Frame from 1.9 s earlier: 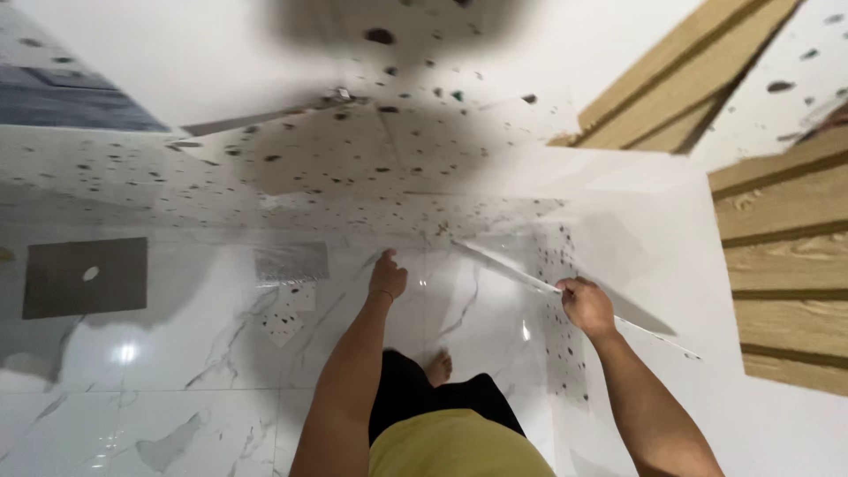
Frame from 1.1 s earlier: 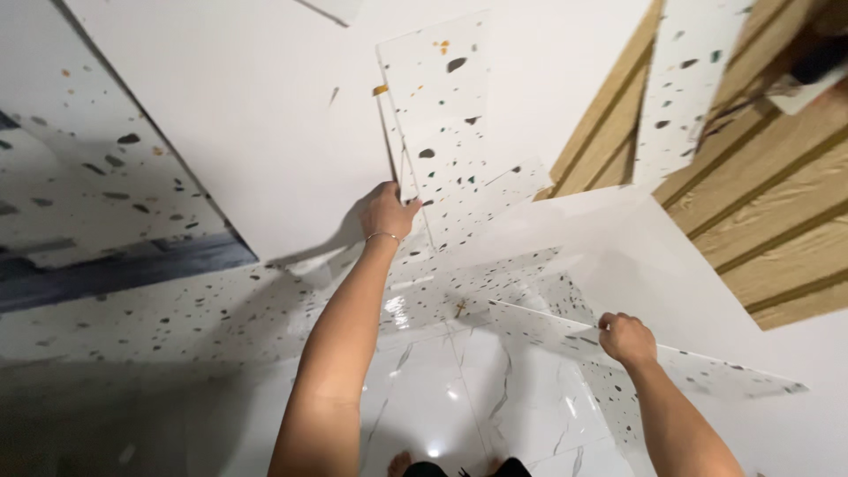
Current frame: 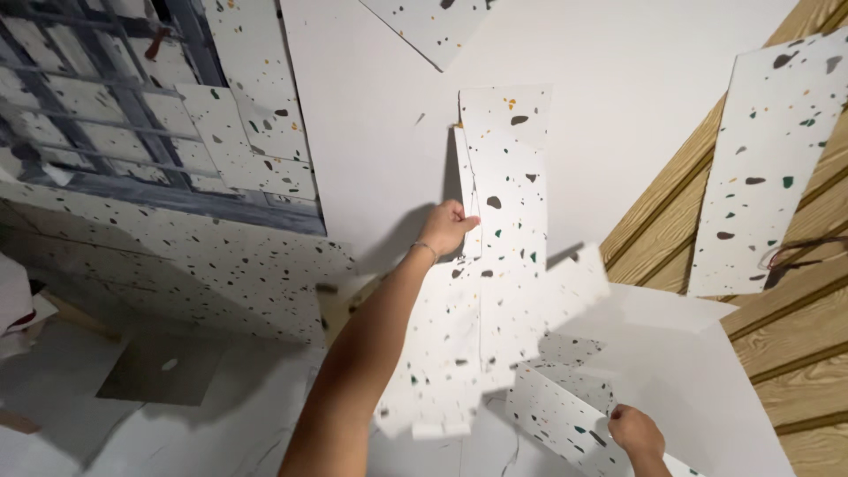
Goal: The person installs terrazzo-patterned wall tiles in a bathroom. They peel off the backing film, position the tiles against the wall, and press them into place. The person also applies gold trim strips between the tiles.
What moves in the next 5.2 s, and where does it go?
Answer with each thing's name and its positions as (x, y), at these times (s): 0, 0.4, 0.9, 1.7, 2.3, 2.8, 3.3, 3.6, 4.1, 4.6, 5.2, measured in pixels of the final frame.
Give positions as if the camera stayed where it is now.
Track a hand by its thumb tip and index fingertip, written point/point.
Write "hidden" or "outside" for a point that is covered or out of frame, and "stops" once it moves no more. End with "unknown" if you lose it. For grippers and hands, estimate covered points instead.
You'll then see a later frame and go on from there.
terrazzo tile sheet: (590, 431) (581, 414) (551, 418) (542, 415) (508, 446) outside outside outside outside outside outside
joined panel of terrazzo tile pieces: (464, 298) (372, 327) (268, 254) (267, 183) (332, 203) (332, 203) hidden hidden hidden hidden hidden
left hand: (477, 218)/(463, 219) (401, 257)/(381, 255) (340, 213)/(316, 196) (337, 134)/(288, 102) (498, 417)/(515, 418) (541, 437)/(555, 445) outside outside outside outside outside
right hand: (616, 422)/(612, 414) (604, 404)/(603, 396) (560, 401)/(562, 394) (552, 396)/(555, 392) (519, 461)/(520, 454) outside outside outside outside outside outside

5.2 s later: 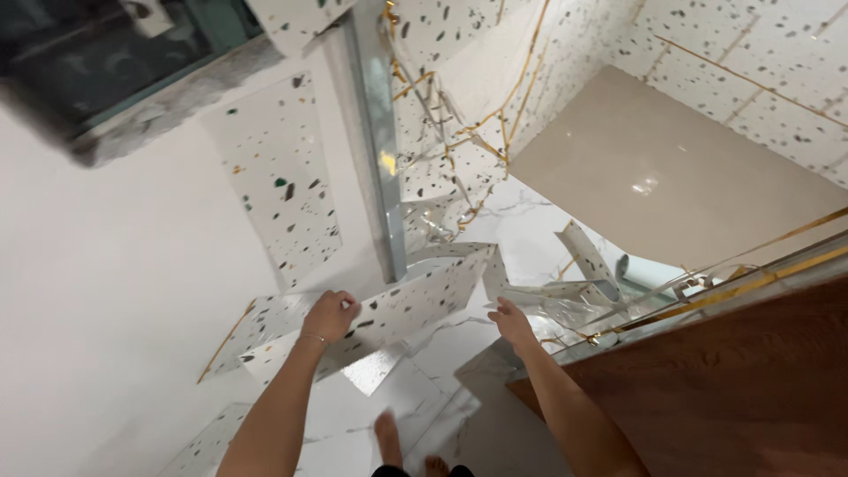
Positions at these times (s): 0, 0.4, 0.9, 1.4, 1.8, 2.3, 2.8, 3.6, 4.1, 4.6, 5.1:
terrazzo tile sheet: (378, 318) (415, 321) (429, 315) (397, 314) (392, 295) (419, 305) (444, 284) (457, 255) (436, 241) (439, 253) (445, 253)
left hand: (357, 307)/(352, 307) (405, 312)/(403, 304) (399, 298)/(401, 292) (354, 309)/(356, 302) (372, 297)/(376, 295) (395, 305)/(402, 297) (417, 253)/(423, 244) (411, 234)/(397, 215) (384, 228)/(384, 230) (385, 241)/(380, 238) (425, 248)/(422, 247)
right hand: (490, 314)/(499, 297) (524, 332)/(534, 319) (503, 323)/(529, 299) (461, 315)/(472, 284) (475, 309)/(496, 280) (486, 316)/(493, 283) (513, 254)/(516, 230) (515, 222)/(517, 223) (496, 215)/(496, 217) (490, 228)/(483, 227) (476, 232)/(474, 230)

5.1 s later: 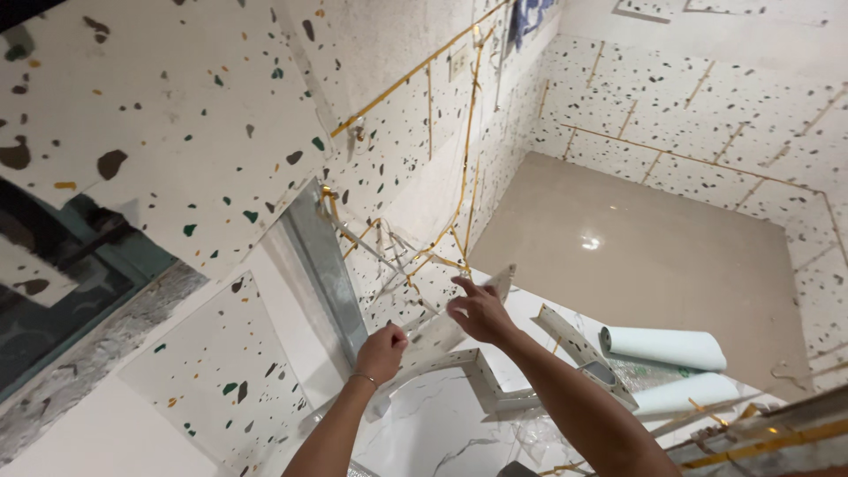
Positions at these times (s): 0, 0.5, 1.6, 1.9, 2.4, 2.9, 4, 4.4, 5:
terrazzo tile sheet: (427, 342) (409, 352) (451, 376) (449, 371) (526, 356) (541, 394) (580, 363) (542, 355) (575, 312)
left hand: (405, 341)/(402, 341) (390, 328)/(388, 327) (420, 340)/(420, 333) (422, 353)/(420, 345) (490, 359)/(491, 351) (504, 323)/(511, 322) (491, 336)/(492, 340) (449, 334)/(443, 321) (488, 337)/(489, 338)
right hand: (453, 313)/(450, 311) (496, 285)/(501, 253) (549, 290)/(547, 290) (555, 306)/(553, 306) (634, 377)/(641, 367) (656, 449)/(662, 443) (680, 389)/(675, 385) (611, 319)/(611, 321) (560, 256)/(553, 265)

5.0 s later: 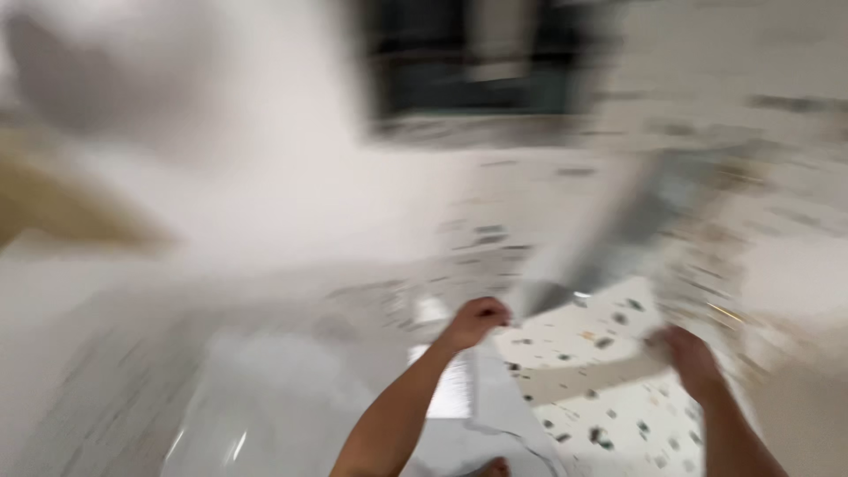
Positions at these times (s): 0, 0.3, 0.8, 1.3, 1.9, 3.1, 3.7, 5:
terrazzo tile sheet: (603, 384) (568, 381) (352, 362) (316, 352) (270, 291) (253, 287) (292, 283) (315, 303)
left hand: (506, 313)/(508, 314) (458, 313)/(471, 312) (291, 405)/(289, 401) (226, 439)/(190, 446) (194, 371)/(180, 377) (220, 281)/(218, 277) (241, 288)/(238, 290) (265, 317)/(262, 314)
right hand: (665, 334)/(649, 332) (611, 301)/(610, 297) (400, 304)/(402, 301) (296, 320)/(293, 309) (269, 266)/(268, 264) (247, 272)/(249, 271) (315, 278)/(320, 265) (351, 291)/(357, 285)

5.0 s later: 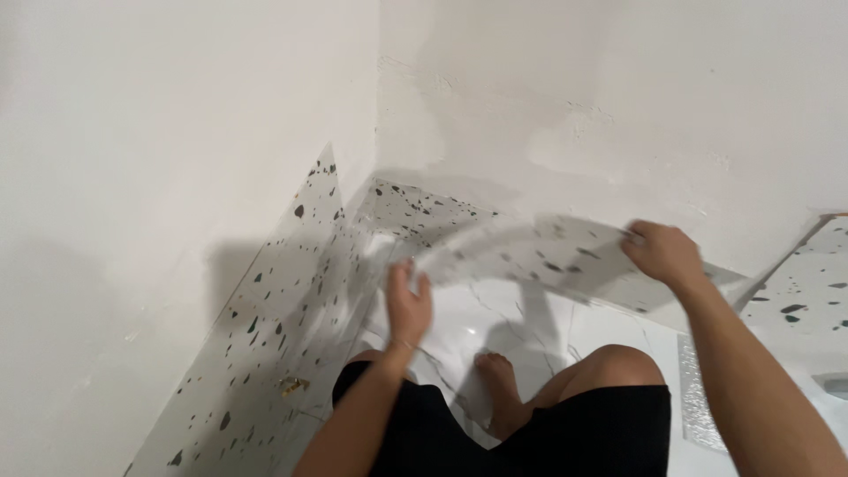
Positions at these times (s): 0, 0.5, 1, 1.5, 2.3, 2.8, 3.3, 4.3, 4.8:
terrazzo tile sheet: (543, 258) (476, 197) (451, 183) (470, 179) (516, 248) (533, 236) (498, 219) (461, 234) (475, 235)
left hand: (426, 274)/(417, 267) (359, 228)/(351, 222) (363, 214)/(357, 209) (356, 203)/(349, 196) (384, 210)/(355, 179) (406, 220)/(376, 184) (410, 243)/(400, 240) (387, 226)/(380, 223) (388, 239)/(379, 241)
right hand: (625, 244)/(629, 232) (541, 182)/(541, 173) (495, 163)/(497, 146) (516, 170)/(521, 149) (596, 202)/(614, 219) (628, 222)/(627, 229) (607, 220)/(594, 230) (557, 231)/(538, 213) (537, 202)/(524, 176)

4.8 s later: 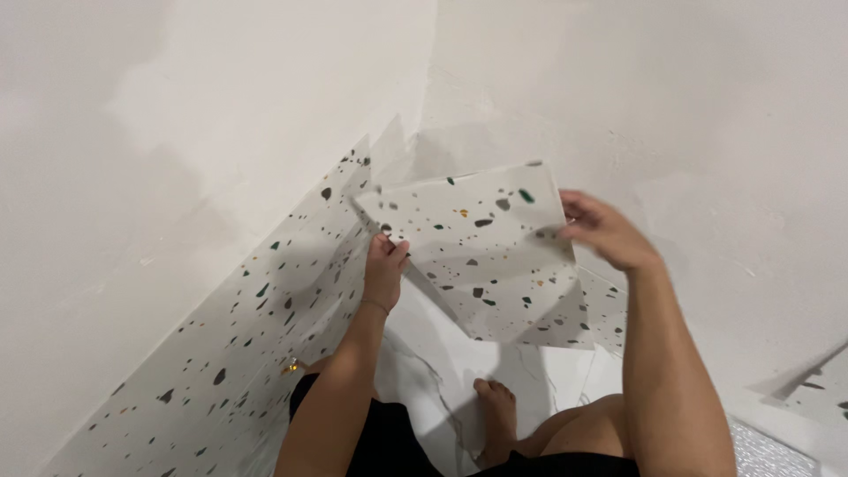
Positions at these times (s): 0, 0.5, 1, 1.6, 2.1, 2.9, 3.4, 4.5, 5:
terrazzo tile sheet: (490, 252) (549, 275) (560, 284) (530, 268) (523, 294) (504, 324) (504, 322) (491, 335) (507, 337)
terrazzo tile sheet: (603, 307) (603, 307) (603, 307) (603, 307) (603, 307) (603, 307) (603, 307) (603, 307) (506, 269)
left hand: (405, 241)/(397, 242) (453, 276)/(421, 264) (462, 266)/(443, 255) (433, 250)/(422, 246) (421, 268)/(385, 242) (461, 286)/(465, 280) (462, 307)/(469, 308) (477, 298)/(465, 300) (480, 298)/(468, 298)
right hand: (558, 228)/(550, 201) (581, 233)/(572, 219) (539, 259)/(532, 238) (551, 258)/(556, 239) (556, 282)/(561, 277) (529, 335)/(538, 336) (515, 312)/(526, 302) (554, 281)/(562, 256) (550, 272)/(554, 263)

